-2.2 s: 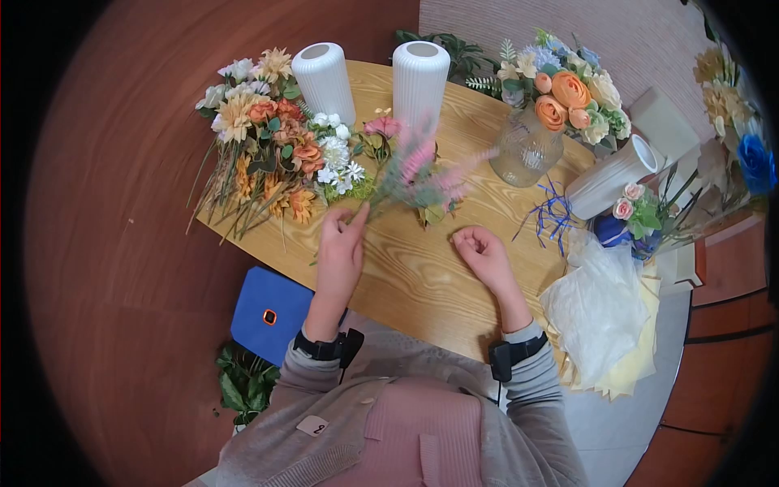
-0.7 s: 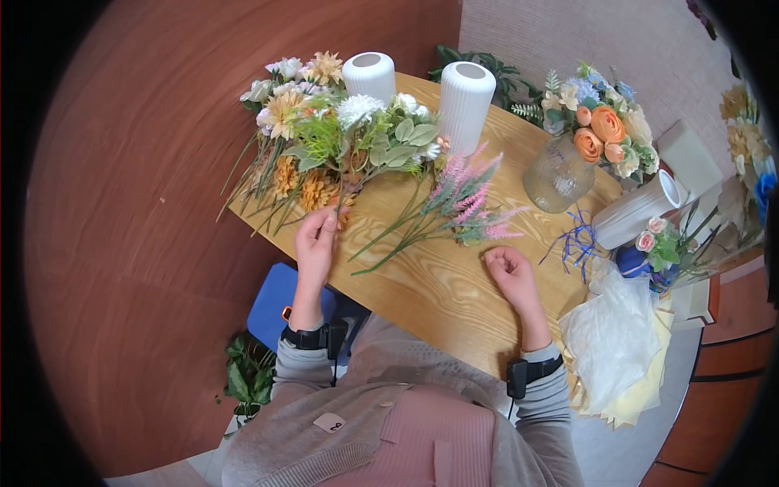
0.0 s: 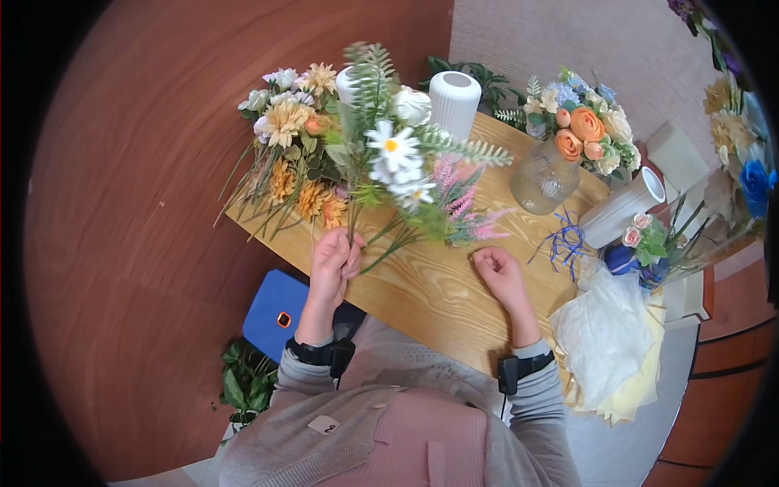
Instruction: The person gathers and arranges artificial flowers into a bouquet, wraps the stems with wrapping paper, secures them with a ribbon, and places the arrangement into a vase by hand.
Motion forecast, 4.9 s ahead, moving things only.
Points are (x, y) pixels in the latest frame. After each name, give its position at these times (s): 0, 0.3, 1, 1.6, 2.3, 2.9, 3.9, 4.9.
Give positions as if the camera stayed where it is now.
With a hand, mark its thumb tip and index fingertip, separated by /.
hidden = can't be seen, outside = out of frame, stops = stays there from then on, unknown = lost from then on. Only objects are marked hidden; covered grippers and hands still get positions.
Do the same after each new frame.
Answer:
pink lavender sprig bunch: (455, 205) (455, 205) (455, 205) (435, 208) (419, 181) (367, 152) (560, 259) (578, 292)
white rose and daisy bunch with ferns: (392, 152) (361, 151) (546, 262) (568, 262) (560, 261) (562, 264) (552, 329) (556, 340)
left hand: (341, 234)/(357, 239) (357, 241)/(376, 246) (459, 294)/(462, 281) (396, 254)/(392, 239) (375, 241)/(376, 222) (364, 235)/(362, 216) (474, 289)/(486, 275) (472, 308)/(469, 300)
right hand: (476, 260)/(476, 260) (476, 260)/(476, 261) (480, 270)/(480, 261) (501, 259)/(498, 254) (501, 257)/(497, 254) (502, 259)/(500, 253) (480, 293)/(486, 266) (486, 288)/(489, 277)

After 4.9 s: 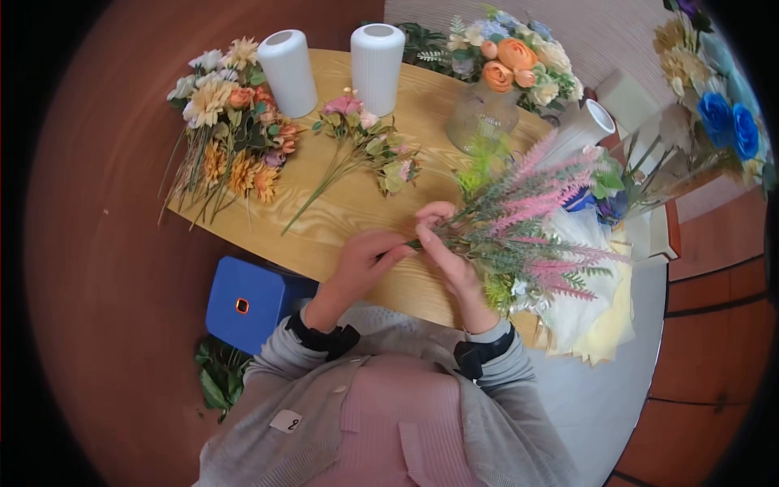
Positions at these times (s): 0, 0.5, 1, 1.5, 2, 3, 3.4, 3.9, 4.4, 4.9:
pink lavender sprig bunch: (523, 222) (497, 204) (514, 163) (545, 141) (494, 130) (451, 122) (519, 170) (484, 146) (463, 149) (458, 147)
white rose and daisy bunch with ferns: (509, 278) (493, 255) (504, 210) (522, 189) (497, 195) (477, 210) (511, 231) (482, 206) (477, 205) (482, 199)
dusty pink rose bunch: (363, 144) (363, 144) (358, 140) (360, 121) (303, 136) (299, 139) (331, 145) (302, 145) stops
left hand: (411, 254)/(407, 246) (398, 248)/(392, 241) (317, 189)/(309, 171) (328, 167)/(332, 170) (320, 178)/(316, 170) (332, 204)/(321, 177) (292, 197)/(301, 168) (270, 186)/(268, 173) (207, 148)/(199, 144) (202, 145)/(200, 150)
right hand: (420, 228)/(422, 217) (417, 208)/(410, 216) (427, 157)/(428, 188) (447, 135)/(447, 158) (408, 165)/(410, 170) (456, 251)/(431, 179) (425, 151)/(426, 156) (394, 163)/(396, 167) (387, 166)/(389, 170) (383, 168)/(384, 173)

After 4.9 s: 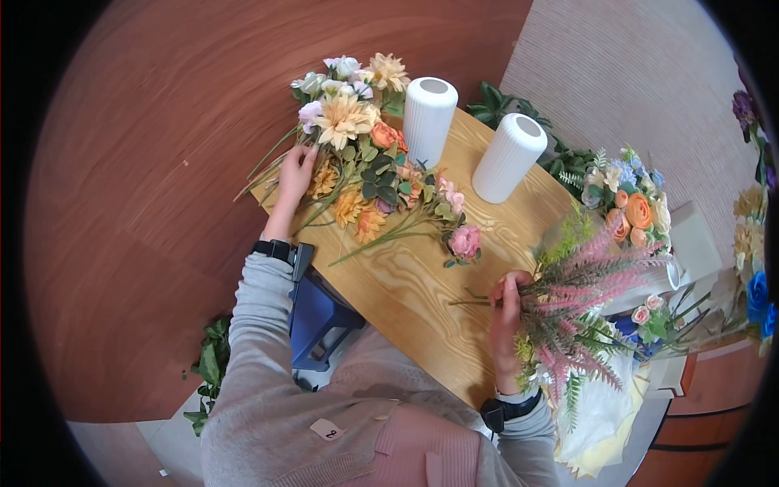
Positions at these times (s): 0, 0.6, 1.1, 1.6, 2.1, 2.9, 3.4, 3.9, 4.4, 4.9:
pink lavender sprig bunch: (578, 295) (577, 291) (578, 288) (585, 285) (589, 295) (578, 298) (584, 295) (587, 285) (583, 287) (597, 304)
white rose and daisy bunch with ferns: (575, 338) (573, 339) (571, 341) (576, 348) (568, 342) (558, 353) (562, 354) (566, 350) (559, 354) (571, 361)
pink and cream peony bunch: (333, 95) (322, 80) (356, 90) (425, 154) (519, 255) (519, 264) (512, 266) (515, 252) (524, 264) (526, 273)
left hand: (317, 153)/(312, 157) (306, 139)/(302, 138) (318, 148)/(320, 147) (386, 225)/(396, 231) (460, 288)/(467, 288) (454, 296)/(457, 298) (450, 291)/(457, 280) (450, 283)/(460, 276) (453, 293)/(457, 276) (452, 278)/(462, 261)
right hand: (506, 280)/(505, 284) (506, 279)/(503, 284) (509, 281)/(506, 286) (514, 283)/(509, 288) (501, 307)/(502, 295) (474, 333)/(482, 310) (465, 293)/(475, 272) (497, 293)/(495, 270) (485, 303)/(489, 282) unknown

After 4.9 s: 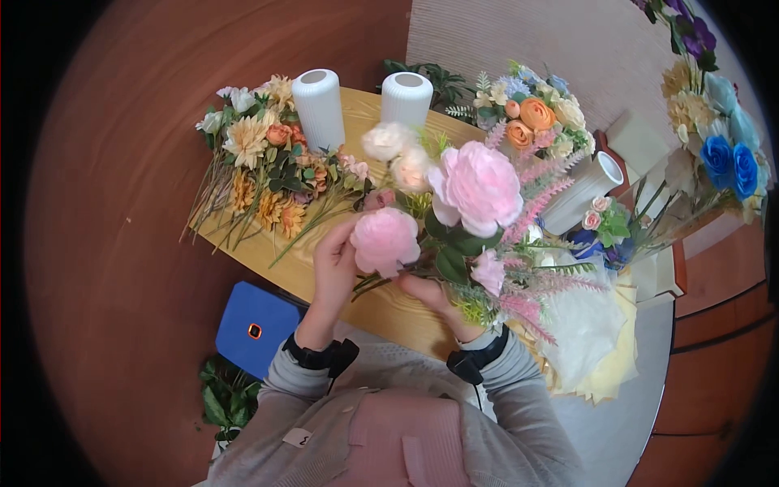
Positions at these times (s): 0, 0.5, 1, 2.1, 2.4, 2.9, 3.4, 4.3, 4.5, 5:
pink lavender sprig bunch: (512, 213) (531, 225) (530, 216) (514, 202) (507, 196) (511, 207) (510, 196) (504, 180) (511, 174) (495, 172)
white rose and daisy bunch with ferns: (507, 278) (519, 280) (519, 277) (502, 269) (495, 265) (501, 270) (500, 291) (503, 262) (510, 258) (508, 255)
pink and cream peony bunch: (436, 209) (438, 216) (436, 219) (424, 217) (420, 213) (436, 203) (435, 198) (444, 191) (452, 187) (440, 180)
left hand: (360, 235)/(365, 217) (376, 259)/(384, 247) (381, 269)/(382, 244) (379, 263)/(367, 227) (377, 267)/(365, 228) (380, 283)/(377, 264) (382, 288)/(384, 274) (393, 285)/(403, 282) (388, 284)/(390, 279) (208, 207)/(219, 204)

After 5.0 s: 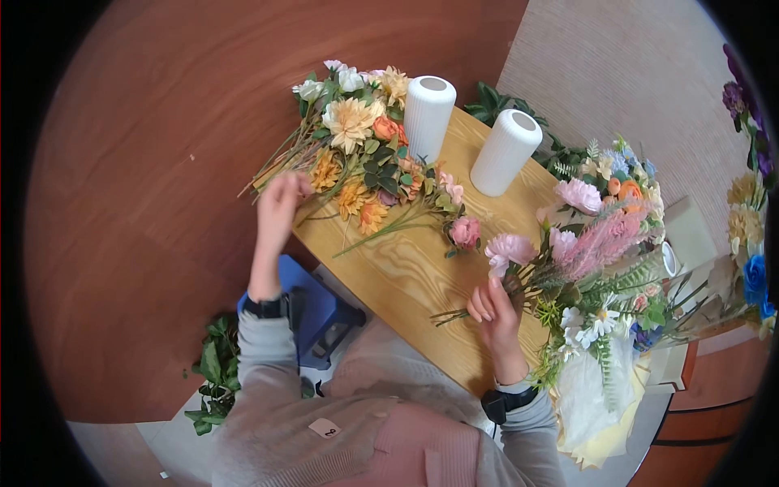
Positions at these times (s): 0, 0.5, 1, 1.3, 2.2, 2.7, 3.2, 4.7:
pink lavender sprig bunch: (596, 247) (590, 240) (585, 237) (584, 237) (587, 230) (615, 253) (567, 230) (588, 220)
white rose and daisy bunch with ferns: (584, 323) (573, 318) (567, 316) (565, 317) (571, 313) (587, 337) (552, 350) (575, 322)
pink and cream peony bunch: (548, 237) (540, 233) (530, 235) (529, 235) (534, 233) (568, 239) (590, 195) (538, 202)
pale lilac flower stem with green leaves: (342, 74) (343, 76) (352, 55) (339, 50) (307, 25) (351, 75) (510, 207) (547, 210)
left hand: (295, 178)/(307, 178) (297, 133)/(297, 132) (296, 102)/(295, 96) (294, 101)/(293, 93) (300, 81)/(305, 80) (373, 190)/(371, 170) (463, 301)/(474, 290) (475, 308)/(482, 287)
right hand: (494, 276)/(493, 297) (488, 275)/(485, 273) (482, 275)/(479, 274) (481, 276)/(479, 271) (484, 275)/(481, 274) (510, 278)/(505, 283) (520, 308)/(517, 302) (503, 289)/(497, 280)

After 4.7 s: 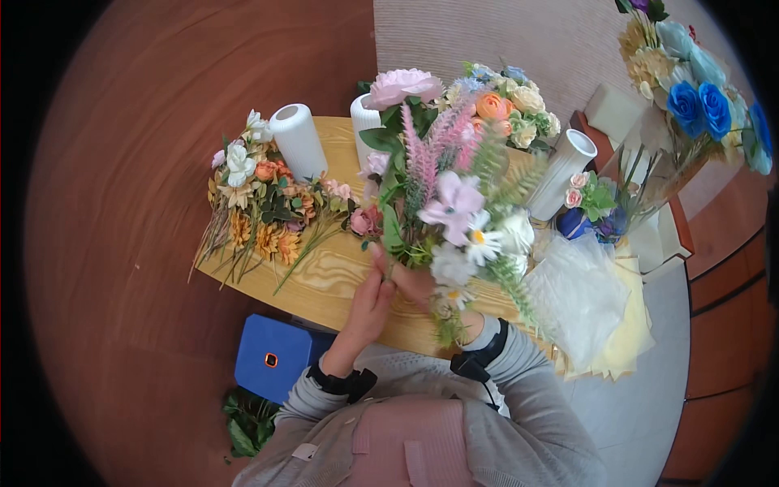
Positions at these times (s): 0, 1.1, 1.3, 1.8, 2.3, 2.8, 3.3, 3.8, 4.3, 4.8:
pink lavender sprig bunch: (438, 152) (488, 157) (489, 158) (521, 155) (535, 204) (565, 210) (552, 195) (548, 193) (556, 188) (555, 185)
white rose and daisy bunch with ferns: (481, 250) (410, 213) (409, 212) (456, 202) (516, 283) (511, 305) (506, 298) (505, 297) (506, 296) (508, 289)
pink and cream peony bunch: (380, 164) hidden hidden hidden (480, 201) (488, 191) (482, 189) stops
pale lilac flower stem with green leaves: (416, 164) (441, 102) (441, 101) (422, 127) (520, 183) (528, 196) (519, 182) (514, 182) (515, 181) (516, 174)
white flower stem: (241, 161) (241, 161) (241, 161) (241, 161) (241, 161) (241, 161) (247, 160) (179, 145) (199, 139) (176, 153)
left hand: (391, 282)/(391, 261) (397, 282)/(403, 273) (397, 284)/(404, 275) (404, 285)/(405, 270) (415, 298)/(412, 284) (235, 238)/(235, 230) (220, 196)/(217, 192) (184, 182)/(186, 180) (216, 193)/(209, 195) (208, 192)/(207, 188)
right hand: (384, 254)/(383, 248) (403, 272)/(400, 267) (400, 270)/(397, 266) (397, 270)/(401, 260) (435, 248)/(435, 252) (442, 246)/(445, 252) (444, 244)/(443, 246) (435, 243)/(441, 247) (442, 244)/(442, 245) (443, 240)/(443, 246)

